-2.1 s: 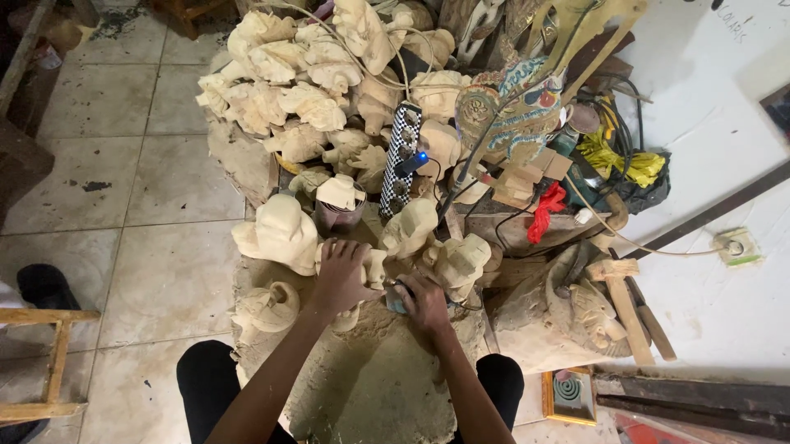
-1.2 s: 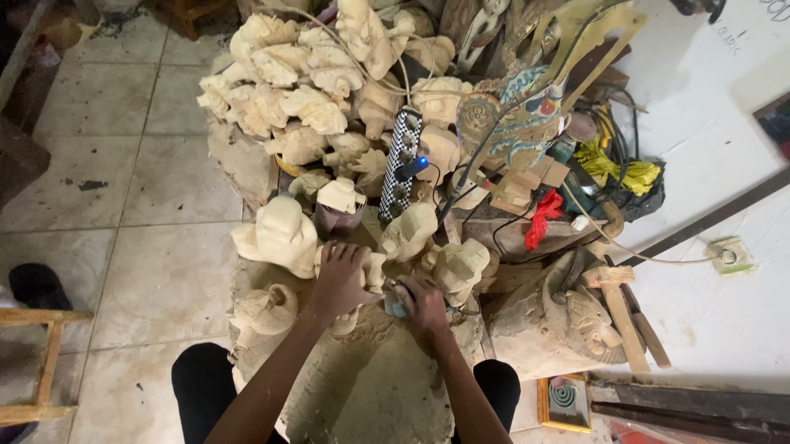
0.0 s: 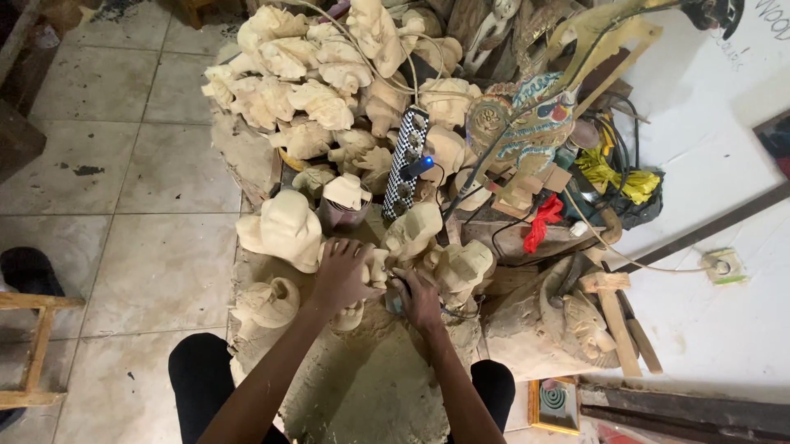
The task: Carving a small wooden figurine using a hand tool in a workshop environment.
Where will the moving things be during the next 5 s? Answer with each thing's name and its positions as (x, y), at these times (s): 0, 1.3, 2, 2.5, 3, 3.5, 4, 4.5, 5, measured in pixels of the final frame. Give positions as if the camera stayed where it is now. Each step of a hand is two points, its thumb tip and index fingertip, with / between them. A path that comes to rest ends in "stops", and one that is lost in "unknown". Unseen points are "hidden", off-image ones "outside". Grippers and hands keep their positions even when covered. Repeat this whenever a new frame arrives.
left hand: (382, 293)/(370, 247) (363, 296)/(359, 245) (371, 291)/(362, 249) (371, 288)/(361, 251) (370, 291)/(359, 252) (371, 290)/(358, 253) (357, 293)/(347, 241) (372, 298)/(352, 255) (371, 288)/(360, 251)

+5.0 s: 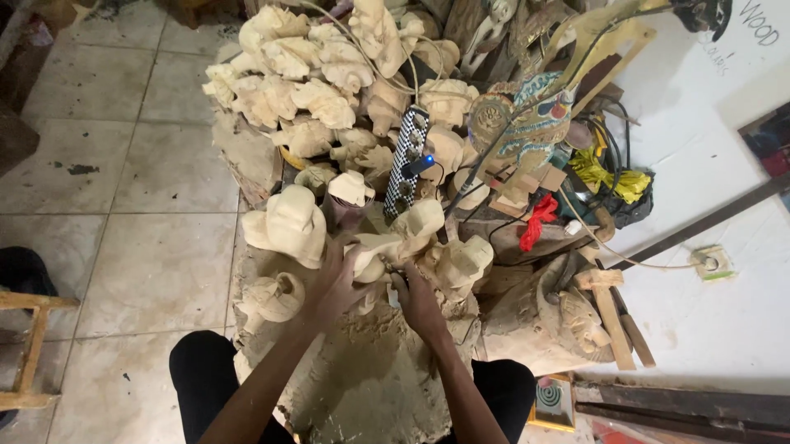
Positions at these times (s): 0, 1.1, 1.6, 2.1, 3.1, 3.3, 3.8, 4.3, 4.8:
small pale wooden figurine: (369, 263) (372, 262) (371, 262) (373, 261) (372, 262) (372, 264) (361, 279) stops
handheld rotary carving tool: (402, 276) (405, 276) (404, 275) (405, 276) (413, 278) (417, 277) (405, 288) (398, 289) (391, 288)
right hand: (393, 274)/(390, 270) (394, 276)/(392, 273) (394, 273)/(391, 270) (391, 277)/(389, 275) (404, 275)/(399, 272) (411, 276)/(409, 269) (393, 281)/(392, 278) (388, 282)/(387, 280) (382, 283)/(381, 282)

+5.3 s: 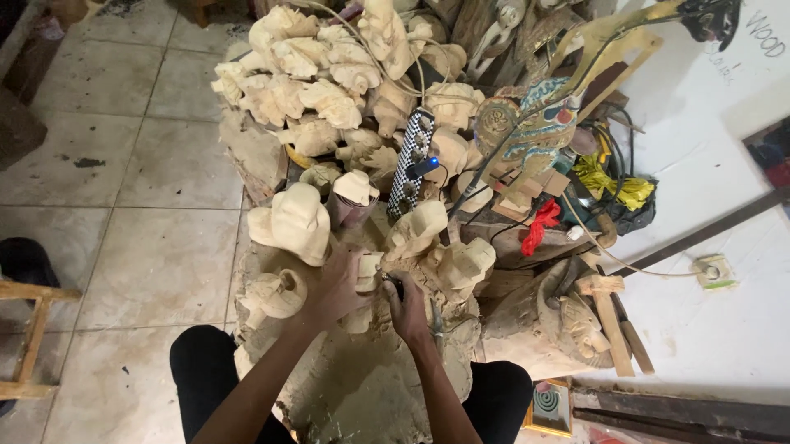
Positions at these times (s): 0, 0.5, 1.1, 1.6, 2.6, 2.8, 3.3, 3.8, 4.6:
handheld rotary carving tool: (396, 286) (395, 289) (414, 281) stops
left hand: (374, 297)/(370, 250) (382, 293)/(371, 248) (378, 277)/(378, 245) (383, 270)/(385, 236) (387, 273)/(394, 234) (388, 272)/(394, 234) (386, 274)/(390, 238) stops
right hand: (387, 278)/(387, 277) (384, 282)/(384, 278) (408, 275)/(403, 273) (407, 273)/(402, 277) (406, 273)/(396, 272) (404, 272)/(396, 279) (406, 273)/(398, 283) (406, 275)/(398, 285) (406, 274)/(400, 264)

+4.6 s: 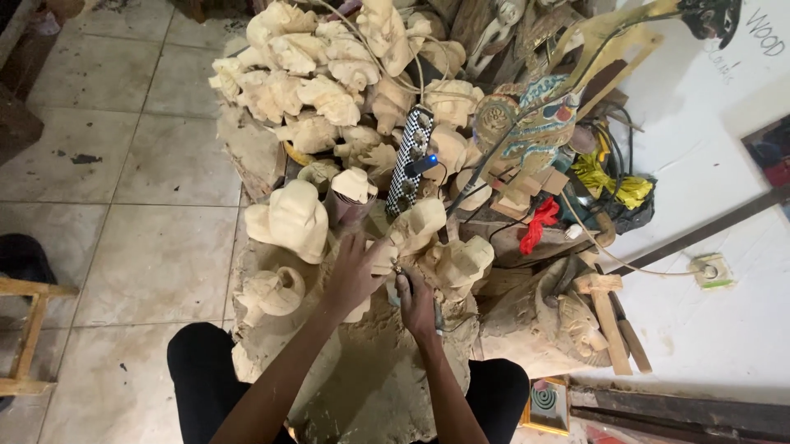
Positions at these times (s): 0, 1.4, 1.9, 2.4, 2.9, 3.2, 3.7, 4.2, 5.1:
left hand: (385, 273)/(389, 240) (385, 273)/(392, 241) (387, 274)/(390, 241) (381, 280)/(377, 236) (375, 286)/(371, 237) (369, 278)/(366, 234) stops

